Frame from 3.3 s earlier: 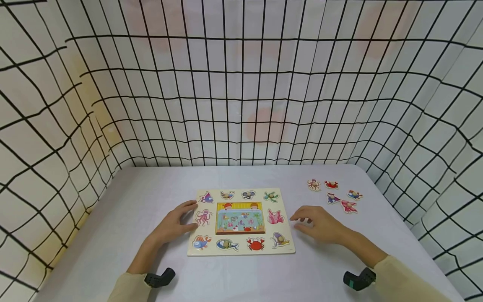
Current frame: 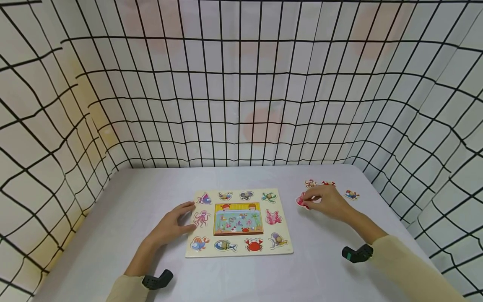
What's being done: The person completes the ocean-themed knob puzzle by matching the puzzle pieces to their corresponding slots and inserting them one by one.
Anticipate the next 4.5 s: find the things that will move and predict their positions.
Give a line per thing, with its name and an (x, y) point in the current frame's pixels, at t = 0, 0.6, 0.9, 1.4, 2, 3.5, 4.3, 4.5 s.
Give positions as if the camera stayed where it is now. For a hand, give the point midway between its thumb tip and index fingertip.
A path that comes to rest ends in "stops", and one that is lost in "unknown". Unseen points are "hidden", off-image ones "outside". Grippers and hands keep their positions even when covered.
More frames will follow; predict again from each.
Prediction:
pink coral puzzle piece: (303, 202) (290, 208) (280, 213) (272, 216) stops
right hand: (305, 202) (292, 208) (283, 214) (276, 218) (273, 218) (324, 192) (330, 196) (330, 196)

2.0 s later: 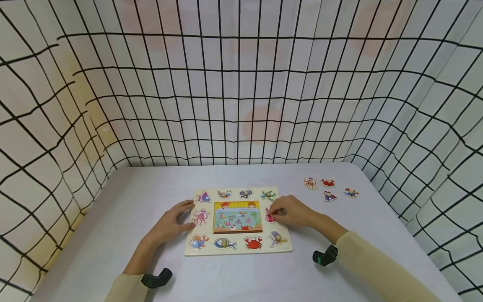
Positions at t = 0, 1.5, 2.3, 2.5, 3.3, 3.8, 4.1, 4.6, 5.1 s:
purple angelfish puzzle piece: (330, 196) hidden (328, 196) (328, 195) (319, 185) (302, 183) (292, 183) (277, 184) (252, 186)
right hand: (272, 217) (323, 191) (329, 194) (329, 194) (322, 186) (305, 184) (295, 184) (280, 185) (256, 186)

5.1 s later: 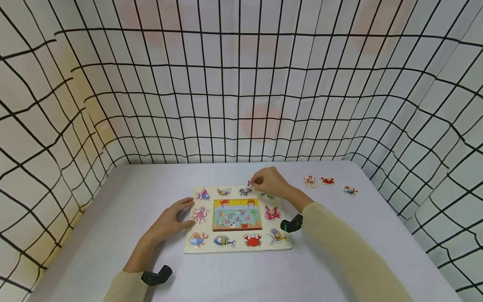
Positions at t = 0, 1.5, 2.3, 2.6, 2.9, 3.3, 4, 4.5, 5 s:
purple angelfish puzzle piece: (251, 184) (201, 196) stops
right hand: (255, 184) (205, 195) (207, 196) (211, 191) (225, 183) (246, 176) (290, 170) (310, 177) (310, 179)

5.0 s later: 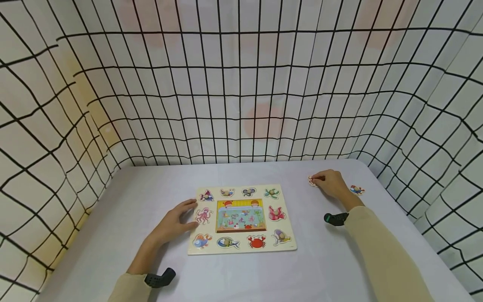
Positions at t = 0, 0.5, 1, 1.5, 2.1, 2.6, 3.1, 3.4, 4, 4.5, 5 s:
octopus puzzle piece: (312, 180) (301, 179) (277, 180) (257, 187) (246, 192) (221, 202) (206, 213) (202, 217) stops
right hand: (315, 179) (303, 176) (279, 179) (259, 187) (247, 193) (223, 202) (208, 211) (204, 216) (203, 217) (218, 204) (248, 188)

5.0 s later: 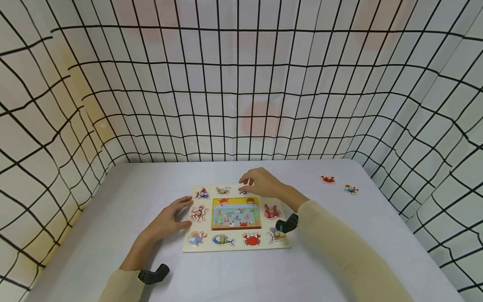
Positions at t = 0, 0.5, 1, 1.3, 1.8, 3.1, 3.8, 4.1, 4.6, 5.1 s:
red crab puzzle piece: (328, 180) (328, 180) (328, 180) (328, 180) (325, 179) (315, 181) (290, 191) (276, 202) (262, 211) (252, 229)
right hand: (244, 186) (281, 173) (303, 169) (320, 167) (330, 177) (319, 180) (293, 192) (278, 202) (266, 213) (257, 229)

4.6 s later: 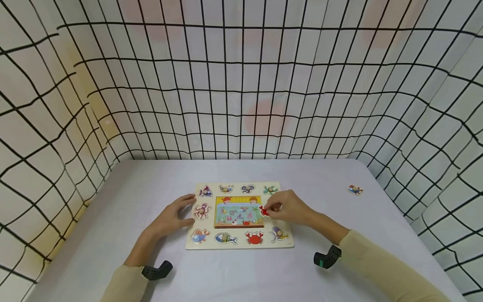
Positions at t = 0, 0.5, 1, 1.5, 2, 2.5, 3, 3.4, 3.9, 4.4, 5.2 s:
red crab puzzle piece: (265, 211) (255, 228) (252, 238) stops
blue and orange hermit crab puzzle piece: (355, 190) (355, 190) (355, 190) (355, 190) (355, 190) (355, 190) (355, 190) (354, 190) (353, 189) (353, 189) (344, 187)
right hand: (269, 212) (260, 229) (256, 238) (257, 238) (292, 205) (324, 191) (338, 187) (352, 185) (356, 189) (355, 188) (346, 184)

